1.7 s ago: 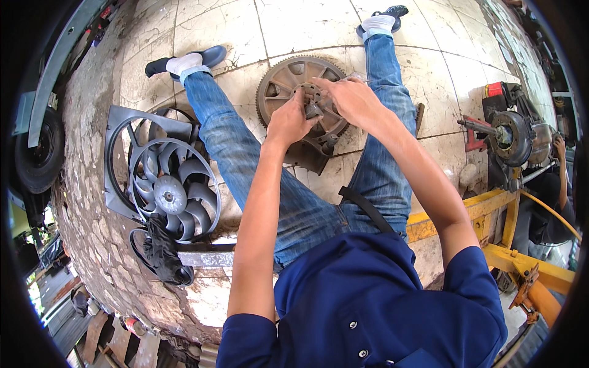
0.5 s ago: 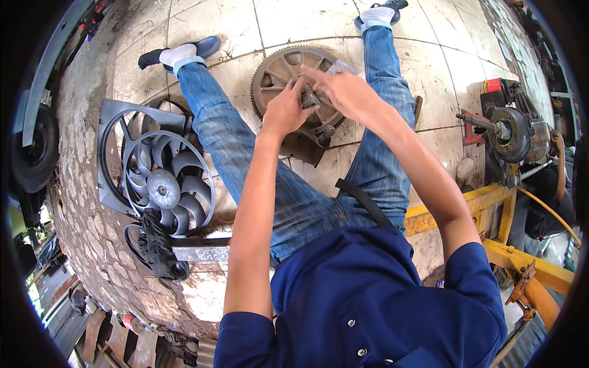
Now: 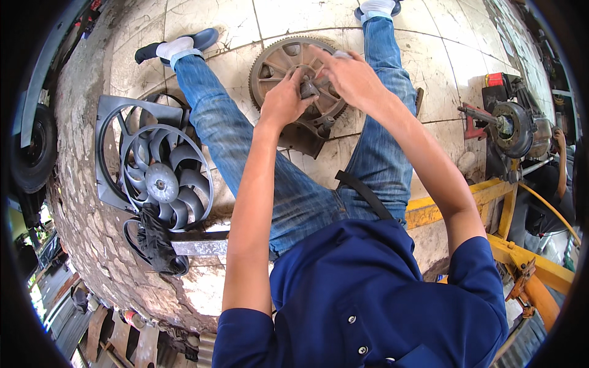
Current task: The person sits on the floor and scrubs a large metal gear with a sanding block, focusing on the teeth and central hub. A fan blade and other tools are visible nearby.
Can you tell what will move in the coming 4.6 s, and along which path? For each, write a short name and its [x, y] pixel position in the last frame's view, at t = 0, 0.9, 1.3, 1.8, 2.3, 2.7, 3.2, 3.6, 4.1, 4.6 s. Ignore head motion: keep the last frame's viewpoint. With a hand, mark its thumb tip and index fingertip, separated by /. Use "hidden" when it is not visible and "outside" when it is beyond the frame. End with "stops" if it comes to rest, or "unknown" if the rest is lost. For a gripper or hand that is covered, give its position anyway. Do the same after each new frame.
piece of red and white sandpaper: [339, 58] [321, 70] [329, 57] [331, 55] [334, 55] [366, 60] [340, 86] [335, 89] [320, 88] [311, 84]
metal bracket with cylindrical pin: [307, 84] [306, 84] [306, 81] [306, 83] [306, 83] [306, 84] [290, 86] [292, 74] [319, 87] [309, 97]
left hand: [315, 98]/[304, 69] [315, 96]/[305, 70] [314, 96]/[304, 68] [314, 95]/[305, 70] [314, 96]/[299, 63] [313, 96]/[303, 68] [282, 85]/[274, 69] [287, 86]/[276, 74] [309, 114]/[298, 98] [309, 117]/[297, 105]
right hand: [330, 77]/[311, 47] [330, 74]/[318, 60] [343, 71]/[324, 67] [345, 70]/[327, 67] [345, 74]/[328, 74] [364, 64]/[354, 51] [347, 93]/[345, 82] [341, 95]/[338, 86] [326, 103]/[316, 89] [321, 99]/[312, 84]

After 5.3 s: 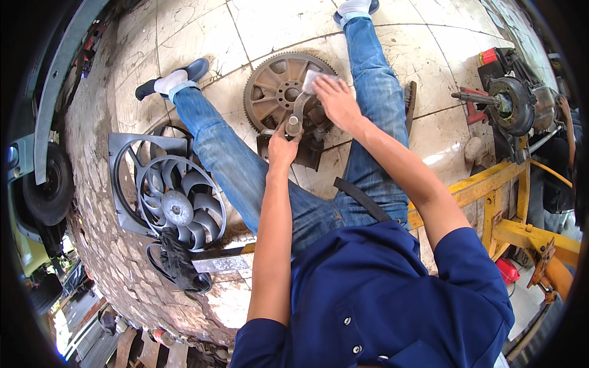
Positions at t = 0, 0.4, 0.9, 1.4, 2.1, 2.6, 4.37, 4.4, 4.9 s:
piece of red and white sandpaper: [318, 83] [305, 97] [319, 83] [313, 88] [323, 80] [305, 99] [302, 99] [312, 90] [309, 89]
left hand: [302, 131]/[290, 119] [301, 131]/[289, 120] [304, 126]/[290, 108] [296, 120]/[288, 111] [301, 117]/[297, 117] [303, 117]/[297, 117] [302, 121]/[299, 120] [301, 120]/[299, 120] [299, 117]/[296, 116]
right hand: [319, 102]/[309, 87] [316, 112]/[304, 98] [322, 98]/[314, 83] [320, 105]/[306, 90] [326, 101]/[313, 85] [321, 108]/[306, 95] [317, 112]/[302, 100] [323, 105]/[310, 90] [317, 106]/[304, 93]

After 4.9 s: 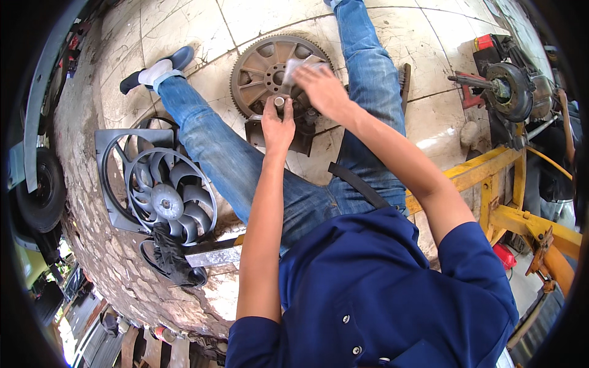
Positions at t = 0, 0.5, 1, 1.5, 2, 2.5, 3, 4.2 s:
piece of red and white sandpaper: [299, 71] [291, 81] [296, 75] [295, 78] [294, 90] [294, 77] [276, 100] [282, 101]
left hand: [288, 100]/[285, 99] [290, 102]/[287, 99] [290, 102]/[287, 98] [286, 102]/[283, 93] [282, 98]/[266, 87] [288, 104]/[279, 92] [292, 109]/[287, 99] [291, 104]/[285, 94]
right hand: [307, 89]/[294, 75] [305, 95]/[290, 83] [308, 91]/[292, 78] [302, 100]/[289, 88] [303, 108]/[284, 96] [312, 95]/[293, 79] [285, 122]/[265, 111] [292, 121]/[272, 107]

